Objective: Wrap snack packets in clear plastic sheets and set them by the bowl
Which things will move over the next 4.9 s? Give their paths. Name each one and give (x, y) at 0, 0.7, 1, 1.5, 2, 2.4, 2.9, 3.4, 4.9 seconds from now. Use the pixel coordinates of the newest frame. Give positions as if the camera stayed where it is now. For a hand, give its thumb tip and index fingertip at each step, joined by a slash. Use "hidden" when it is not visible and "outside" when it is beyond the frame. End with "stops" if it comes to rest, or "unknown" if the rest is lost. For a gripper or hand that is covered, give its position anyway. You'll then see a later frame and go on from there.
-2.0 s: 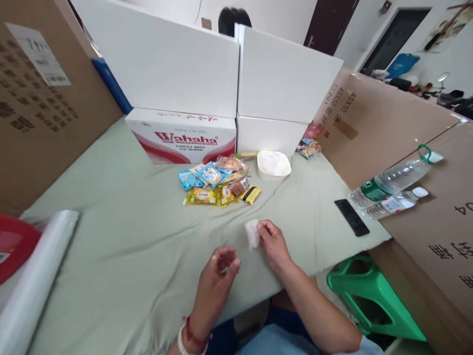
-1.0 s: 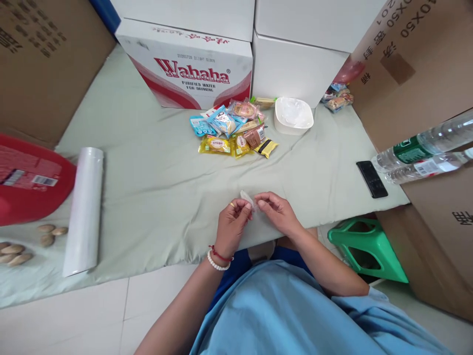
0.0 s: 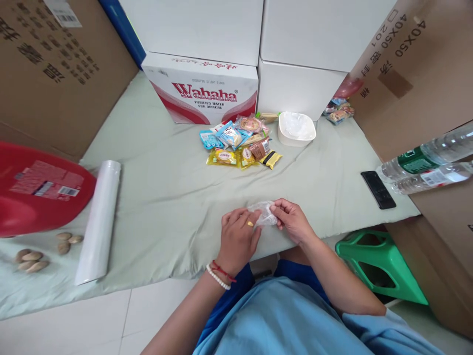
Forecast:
clear plastic sheet: (264, 212) (257, 215) (257, 220) (256, 220) (257, 221) (260, 220) (252, 222) (258, 222) (264, 234)
left hand: (262, 226)/(262, 216) (249, 214)/(247, 215) (233, 205)/(244, 208) (243, 207)/(240, 217) (248, 209)/(249, 218) (241, 209)/(244, 219) (227, 209)/(232, 209) (236, 215)/(235, 210) (250, 225)/(252, 203)
right hand: (269, 206)/(270, 210) (267, 221)/(263, 207) (269, 214)/(268, 216) (270, 209)/(270, 210) (271, 206)/(268, 206) (282, 203)/(276, 211) (268, 215)/(269, 211) (280, 202)/(278, 199) (267, 220)/(255, 211)

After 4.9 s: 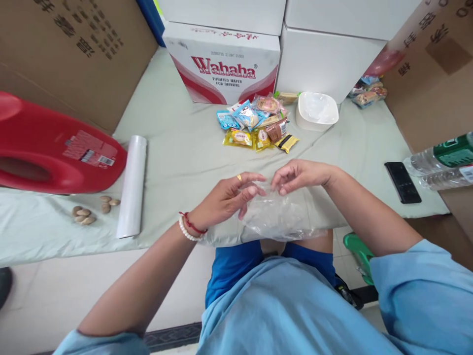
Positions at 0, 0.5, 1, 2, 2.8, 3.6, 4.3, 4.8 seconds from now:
clear plastic sheet: (277, 212) (290, 161) (283, 191) (274, 187) (272, 193) (273, 195) (266, 197) (260, 197)
left hand: (266, 200)/(267, 182) (244, 188)/(245, 190) (258, 199)/(252, 198) (241, 177)/(241, 181) (242, 193)/(241, 195) (255, 183)/(249, 167) (248, 190)/(240, 170) (240, 200)/(242, 176)
right hand: (281, 199)/(269, 191) (309, 183)/(303, 182) (306, 223)/(297, 223) (270, 197)/(271, 197) (240, 246)/(233, 225) (264, 279)/(255, 269) (321, 191)/(321, 177) (334, 198)/(336, 179)

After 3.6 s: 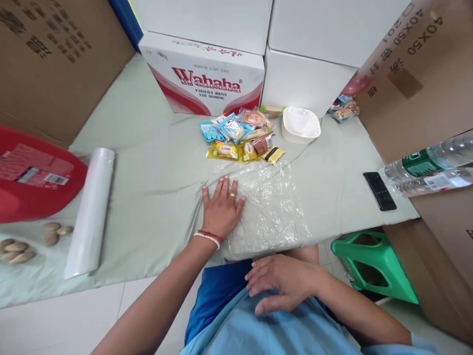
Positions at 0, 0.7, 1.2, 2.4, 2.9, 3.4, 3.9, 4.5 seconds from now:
clear plastic sheet: (262, 209) (255, 213) (248, 212) (246, 214) (248, 212) (255, 212) (254, 215) (256, 217)
brown snack packet: (262, 144) (262, 144) (262, 144) (262, 144) (262, 144) (273, 176) (266, 198) (309, 178)
light blue snack packet: hidden hidden hidden hidden hidden (265, 183) (257, 206) (257, 206)
left hand: (243, 198)/(237, 181) (236, 206)/(227, 184) (227, 217)/(229, 190) (227, 210)/(228, 190) (228, 211)/(229, 190) (238, 214)/(233, 192) stops
right hand: (254, 310)/(244, 298) (309, 203)/(309, 188) (322, 209)/(324, 190) (325, 207)/(323, 194) (277, 148)/(281, 128) (285, 173)/(290, 177) (276, 201)/(272, 191) (307, 185)/(310, 176)

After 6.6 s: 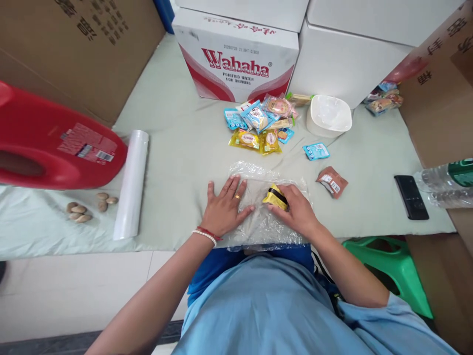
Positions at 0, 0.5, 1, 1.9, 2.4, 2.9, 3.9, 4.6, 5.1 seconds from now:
yellow packet with black stripe: (276, 197) (288, 180) (272, 195) stops
blue biscuit packet: (285, 135) (285, 135) (285, 135) (270, 115) (267, 118) (295, 92) (276, 118) stops
yellow cake packet: (270, 141) (270, 141) (270, 141) (270, 141) (270, 141) (270, 141) (264, 156) (267, 123) (267, 123)
pink snack packet: (279, 106) (279, 106) (279, 106) (288, 113) (291, 114) stops
green-edged cracker packet: (280, 124) (280, 124) (280, 124) (271, 139) (289, 135) stops
right hand: (272, 203)/(275, 187) (280, 189)/(283, 172) (274, 206)/(268, 189) (279, 147)/(275, 138) (271, 126)/(273, 114) (300, 93)/(296, 89) (259, 164)/(265, 147) (365, 135)/(359, 131) (322, 162)/(312, 148)

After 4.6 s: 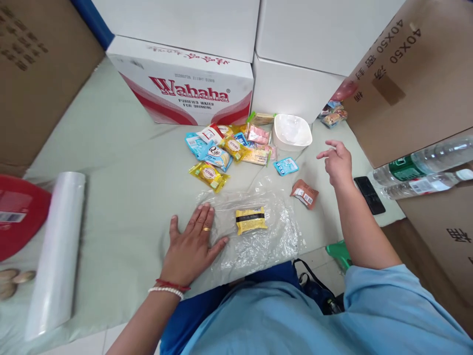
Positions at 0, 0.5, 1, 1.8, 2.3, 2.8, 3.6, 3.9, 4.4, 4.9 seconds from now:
light blue snack packet: (285, 166) (283, 168) (272, 193) (247, 223) (247, 228) (252, 225) stops
left hand: (224, 238)/(214, 207) (225, 237)/(214, 207) (225, 238)/(215, 209) (227, 240)/(215, 209) (229, 243)/(215, 209) (221, 243)/(212, 212) (213, 259)/(209, 225) (213, 289)/(229, 259) (237, 280)/(252, 271) (237, 261)/(246, 262)
right hand: (323, 150)/(318, 146) (293, 176)/(282, 163) (281, 191)/(269, 187) (251, 233)/(242, 212) (256, 236)/(242, 216) (258, 235)/(244, 215) (270, 239)/(258, 218) (291, 268)/(281, 248) (294, 246)/(284, 247) (284, 220)/(276, 221)

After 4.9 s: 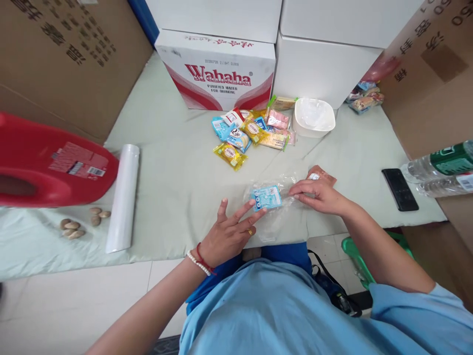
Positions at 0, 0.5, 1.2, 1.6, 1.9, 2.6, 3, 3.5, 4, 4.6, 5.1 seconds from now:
clear plastic sheet: (268, 202) (262, 201) (263, 198) (261, 194) (262, 193) (260, 191) (261, 192) (265, 192) (258, 193) (266, 196) (270, 198)
light blue snack packet: (268, 198) (268, 198) (268, 198) (268, 198) (268, 198) (262, 193) (257, 195) (266, 195) (261, 193) (260, 193) (264, 194)
left hand: (248, 228)/(256, 231) (220, 224)/(222, 214) (231, 210)/(231, 217) (224, 206)/(220, 212) (232, 208)/(233, 195) (225, 187)/(217, 180) (249, 218)/(257, 206) (261, 200)/(261, 198) (256, 200)/(258, 202) (238, 180)/(233, 184) (254, 193)/(255, 193)
right hand: (295, 197)/(286, 199) (284, 182)/(280, 183) (281, 180)/(281, 181) (282, 180)/(284, 183) (285, 180)/(283, 183) (274, 185)/(266, 183) (262, 203)/(252, 199) (258, 175)/(257, 165) (267, 202)/(255, 197) (260, 212)/(249, 201) (262, 221)/(252, 209)

